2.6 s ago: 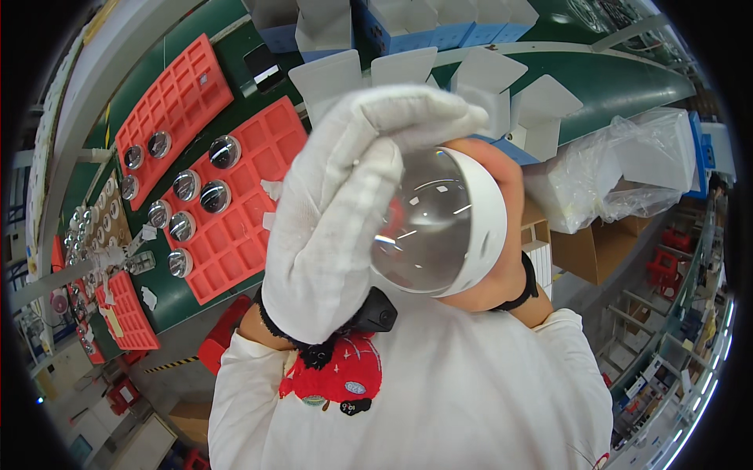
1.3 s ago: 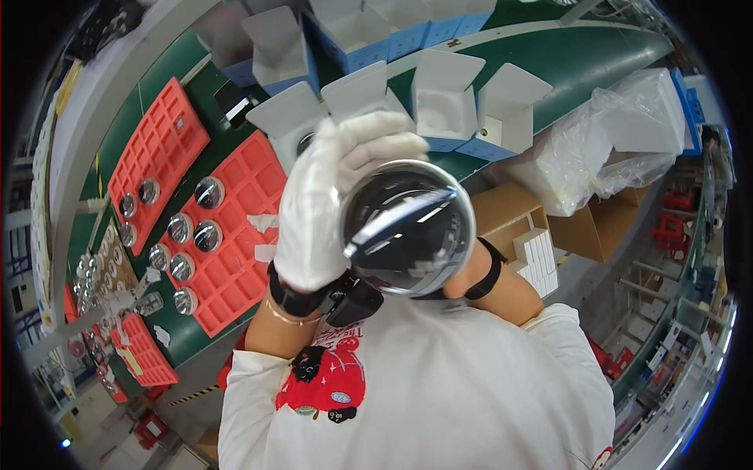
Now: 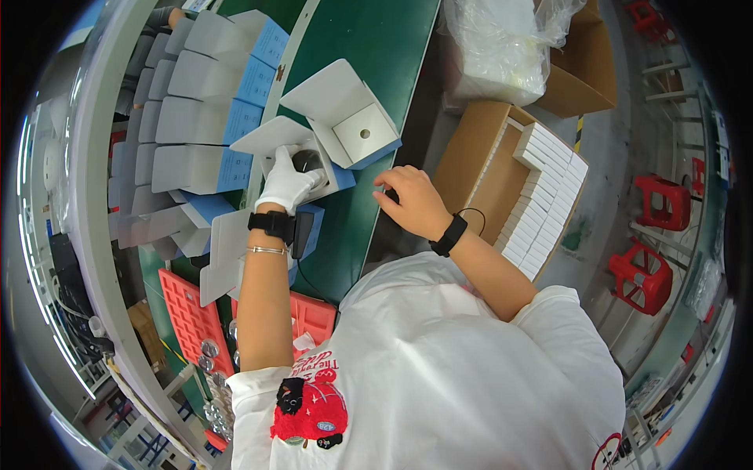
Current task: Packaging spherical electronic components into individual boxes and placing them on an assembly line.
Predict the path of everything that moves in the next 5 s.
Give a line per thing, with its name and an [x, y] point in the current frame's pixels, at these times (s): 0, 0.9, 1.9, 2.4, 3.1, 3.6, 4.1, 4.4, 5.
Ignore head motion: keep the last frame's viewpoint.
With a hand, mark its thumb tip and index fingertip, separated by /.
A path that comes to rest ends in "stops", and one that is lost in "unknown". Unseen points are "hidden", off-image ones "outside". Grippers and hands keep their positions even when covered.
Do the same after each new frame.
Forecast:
left hand: [318, 169]/[294, 148] [320, 167]/[311, 155] [322, 169]/[311, 160] [255, 199]/[246, 187] [366, 241]/[364, 227] [380, 234]/[376, 218] [356, 275]/[351, 258] [359, 275]/[352, 257] [381, 198]/[366, 176]
right hand: [379, 195]/[381, 185] [389, 199]/[391, 193] [326, 179]/[331, 172] [335, 163]/[346, 156] [406, 164]/[406, 152] [499, 179]/[501, 177] [500, 210]/[503, 207] unknown

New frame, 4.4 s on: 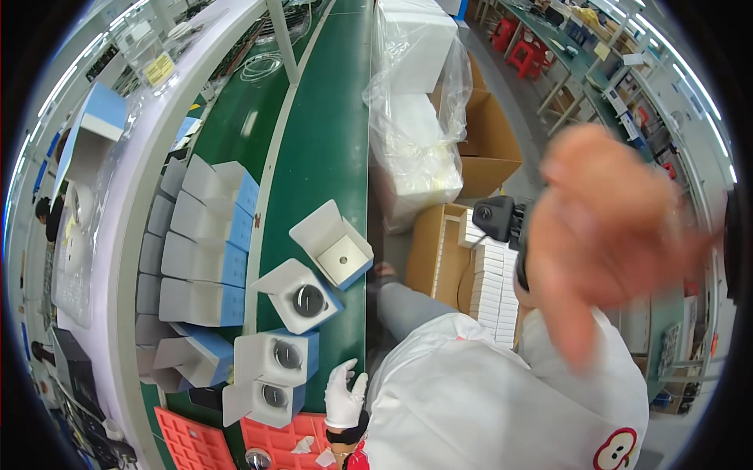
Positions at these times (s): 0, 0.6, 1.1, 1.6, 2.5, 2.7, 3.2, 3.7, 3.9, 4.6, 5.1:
white foam sheet with round pockets: hidden hidden [420, 15] [414, 27] [425, 44] [419, 49] [436, 61] [471, 90] [465, 127] [490, 339] [458, 372]
left hand: [364, 377]/[353, 365] [364, 310]/[348, 298] [365, 323]/[353, 315] [382, 270]/[365, 273] [378, 234]/[363, 237] [379, 243]/[365, 243] [381, 246]/[367, 244] [368, 251]/[355, 246] [373, 259]/[361, 250] [430, 315]/[425, 276] [459, 322]/[460, 308]
right hand: [557, 309]/[591, 159] [504, 13]/outside [436, 37]/[437, 35] [428, 39]/[427, 27] [435, 49]/[436, 34] [428, 56]/[428, 37] [444, 80]/[452, 63] [497, 95]/[498, 95] [491, 137]/[493, 136] [528, 324]/[518, 295] [510, 335]/[505, 313]

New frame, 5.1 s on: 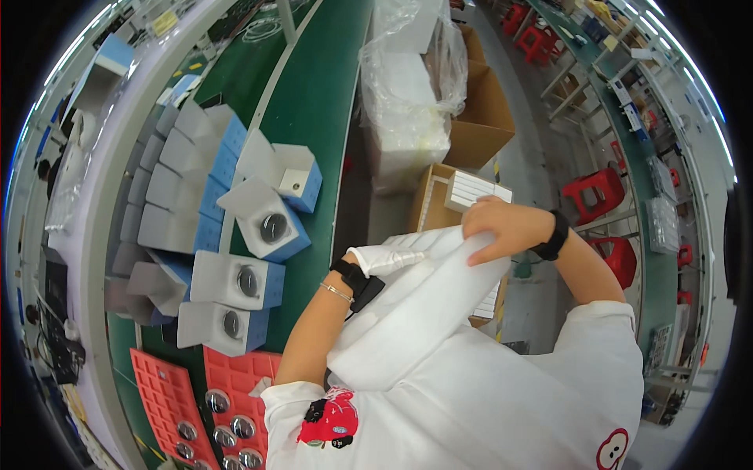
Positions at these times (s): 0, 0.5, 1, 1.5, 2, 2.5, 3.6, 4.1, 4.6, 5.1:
white foam sheet with round pockets: [414, 305] [407, 294] [410, 278] [384, 289] [366, 287] [359, 287] [366, 284] [426, 247] [442, 270] [463, 245]
small white foam insert: hidden hidden hidden [466, 268] [480, 168] [290, 168] [286, 174] stops
left hand: [423, 257]/[429, 248] [391, 255]/[398, 256] [397, 241]/[404, 231] [384, 284]/[384, 277] [372, 283]/[372, 282] [357, 293]/[364, 279] [344, 261]/[345, 257] [418, 264]/[411, 254] [453, 262]/[446, 255] [370, 173]/[384, 178]
right hand: [473, 269]/[469, 245] [500, 312]/[505, 296] [494, 270]/[492, 253] [479, 296]/[478, 282] [474, 207]/[467, 197] [316, 183]/[306, 184] [435, 283]/[428, 269] [484, 275]/[495, 250] [480, 270]/[472, 240] [501, 262]/[499, 246]

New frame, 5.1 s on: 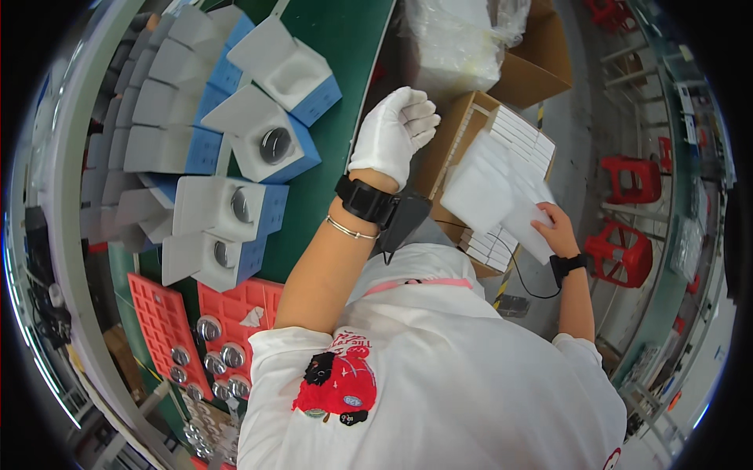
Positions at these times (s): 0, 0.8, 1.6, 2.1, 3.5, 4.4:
white foam sheet with round pockets: [497, 194] [500, 162] stops
left hand: [406, 89]/[424, 99] [415, 82]/[410, 79] [378, 76]/[372, 66] [345, 73]/[339, 63] [258, 203]/[256, 200] [305, 198]/[301, 193]
right hand: [532, 225]/[534, 207] [389, 231]/[374, 199] [351, 285]/[308, 241] [360, 255]/[312, 226] [279, 288]/[235, 301] [309, 299]/[256, 307]

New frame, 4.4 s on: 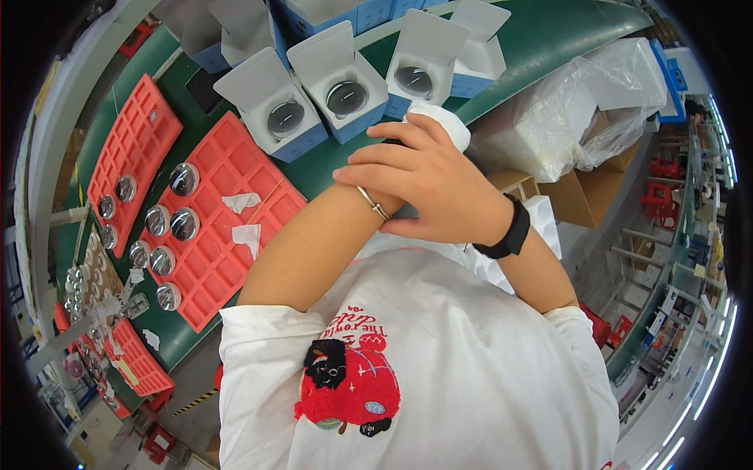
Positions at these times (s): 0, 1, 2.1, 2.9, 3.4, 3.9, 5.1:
white sphere device with clear dome: [185, 223] [185, 223] [185, 223] [185, 221] [180, 220] [326, 167] [532, 47]
left hand: [434, 137]/[429, 132] [436, 128]/[431, 123] [393, 84]/[400, 89] [200, 206]/[181, 208] [193, 212]/[182, 211] [307, 191]/[304, 127] [553, 91]/[521, 26]
right hand: [389, 215]/[347, 180] [380, 207]/[348, 176] [407, 177]/[407, 132] [486, 243]/[490, 241] [451, 233]/[452, 228] [415, 179]/[408, 148] [538, 47]/[526, 40]

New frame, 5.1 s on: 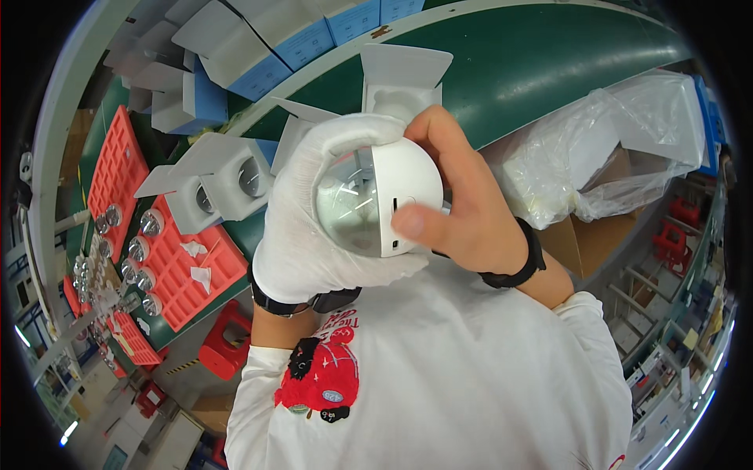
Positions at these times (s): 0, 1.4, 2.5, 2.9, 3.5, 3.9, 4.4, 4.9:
white sphere device with clear dome: [379, 199] [209, 291] [491, 116] [473, 124] [476, 135] [468, 137] [463, 138] [457, 137]
open blue and white box: [404, 96] [404, 96] [437, 90] [424, 98] [428, 109] [419, 113] [417, 109] [420, 117]
left hand: [422, 259]/[391, 133] [291, 329]/[243, 214] [458, 139]/[452, 95] [440, 142]/[440, 105] [442, 147]/[441, 126] [435, 150]/[434, 128] [436, 142]/[432, 122] [425, 153]/[419, 129]
right hand: [387, 201]/[406, 155] [244, 223]/[285, 232] [472, 127]/[479, 134] [461, 131]/[469, 139] [465, 135]/[474, 144] [458, 136]/[470, 145] stops

